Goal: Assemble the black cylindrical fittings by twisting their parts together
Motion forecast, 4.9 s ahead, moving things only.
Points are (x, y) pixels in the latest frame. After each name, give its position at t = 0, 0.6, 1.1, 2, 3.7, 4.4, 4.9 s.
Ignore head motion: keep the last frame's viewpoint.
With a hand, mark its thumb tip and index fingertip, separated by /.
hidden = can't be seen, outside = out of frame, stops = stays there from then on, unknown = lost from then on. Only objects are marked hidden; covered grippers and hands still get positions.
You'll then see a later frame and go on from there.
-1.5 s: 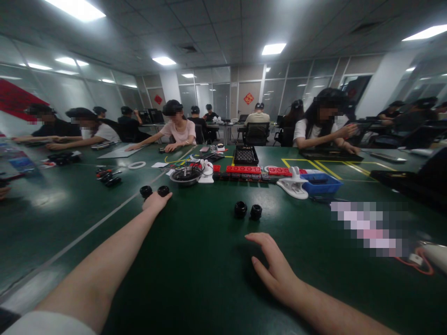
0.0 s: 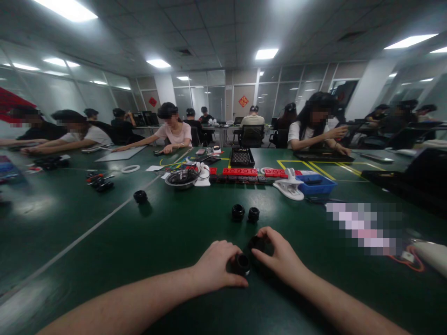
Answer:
black cylindrical fitting: (241, 264) (237, 257) (195, 217) (159, 200) (159, 200) (156, 195) (156, 197)
black ring nut: (258, 246) (256, 259) (254, 257) (255, 257) hidden hidden hidden
left hand: (248, 288)/(241, 261) (242, 277)/(238, 255) (202, 223)/(194, 217) (175, 203)/(157, 204) unknown
right hand: (258, 250)/(259, 240) (258, 275)/(248, 252) (252, 272)/(247, 248) (251, 269)/(246, 246) (267, 235)/(258, 232) stops

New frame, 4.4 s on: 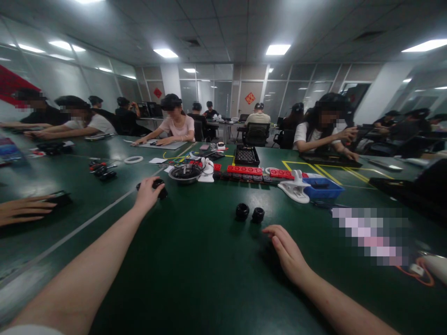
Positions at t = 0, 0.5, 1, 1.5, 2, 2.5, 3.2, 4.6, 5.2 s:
black cylindrical fitting: (242, 212) (242, 212) (242, 212) (242, 214) (255, 273) (248, 265) (255, 259) stops
left hand: (163, 185)/(160, 179) (165, 191)/(161, 185) (200, 201)/(195, 181) (244, 222)/(240, 209) (254, 300)/(254, 268) (252, 283)/(247, 260) (253, 281)/(251, 257) stops
right hand: (273, 236)/(263, 234) (271, 236)/(263, 235) (271, 236)/(263, 236) (271, 235)/(263, 235) (256, 275)/(255, 244) (260, 276)/(245, 253) (252, 266)/(256, 241) (253, 272)/(258, 235) (261, 272)/(254, 240)

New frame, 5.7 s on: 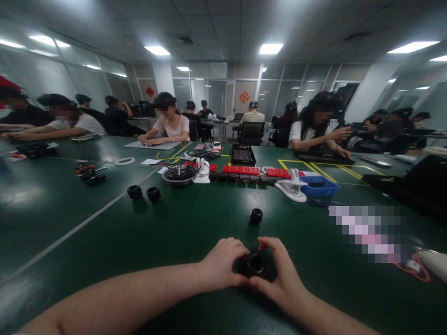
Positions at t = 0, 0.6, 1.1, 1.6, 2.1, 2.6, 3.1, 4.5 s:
right hand: (252, 275)/(259, 242) (267, 270)/(257, 245) (254, 270)/(257, 246) (256, 273)/(254, 244) (259, 271)/(257, 239) (252, 272)/(257, 236) (260, 279)/(255, 242) (256, 269)/(258, 243)

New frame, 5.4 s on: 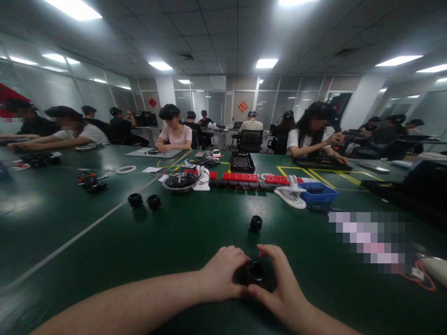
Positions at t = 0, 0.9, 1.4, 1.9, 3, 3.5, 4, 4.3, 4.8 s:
right hand: (251, 281)/(258, 248) (270, 272)/(259, 249) (254, 277)/(259, 244) (265, 280)/(254, 256) (257, 276)/(256, 251) (260, 280)/(255, 251) (251, 282)/(256, 249) (259, 280)/(253, 251) (257, 278)/(256, 249)

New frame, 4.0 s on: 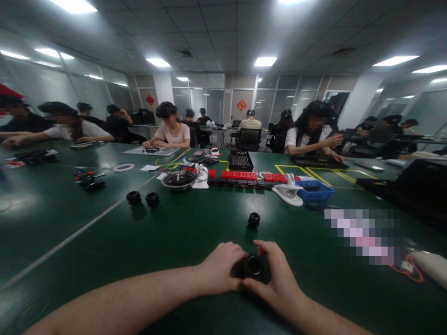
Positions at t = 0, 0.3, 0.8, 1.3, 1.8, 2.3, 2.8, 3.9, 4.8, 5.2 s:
right hand: (249, 276)/(254, 245) (256, 275)/(252, 247) (255, 273)/(254, 245) (250, 273)/(254, 244) (250, 273)/(253, 244) (254, 273)/(248, 249) (255, 272)/(252, 244) (256, 274)/(248, 251) (248, 273)/(252, 245) (263, 279)/(248, 256)

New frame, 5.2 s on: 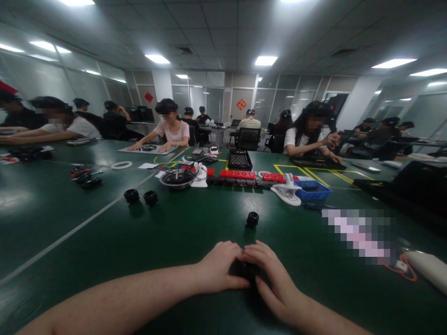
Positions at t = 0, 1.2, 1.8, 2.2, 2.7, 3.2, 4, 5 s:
right hand: (261, 278)/(246, 255) (266, 273)/(255, 255) (247, 271)/(251, 242) (260, 274)/(248, 248) (246, 276)/(250, 242) (258, 276)/(246, 247) (246, 275)/(250, 249) (246, 274)/(253, 248)

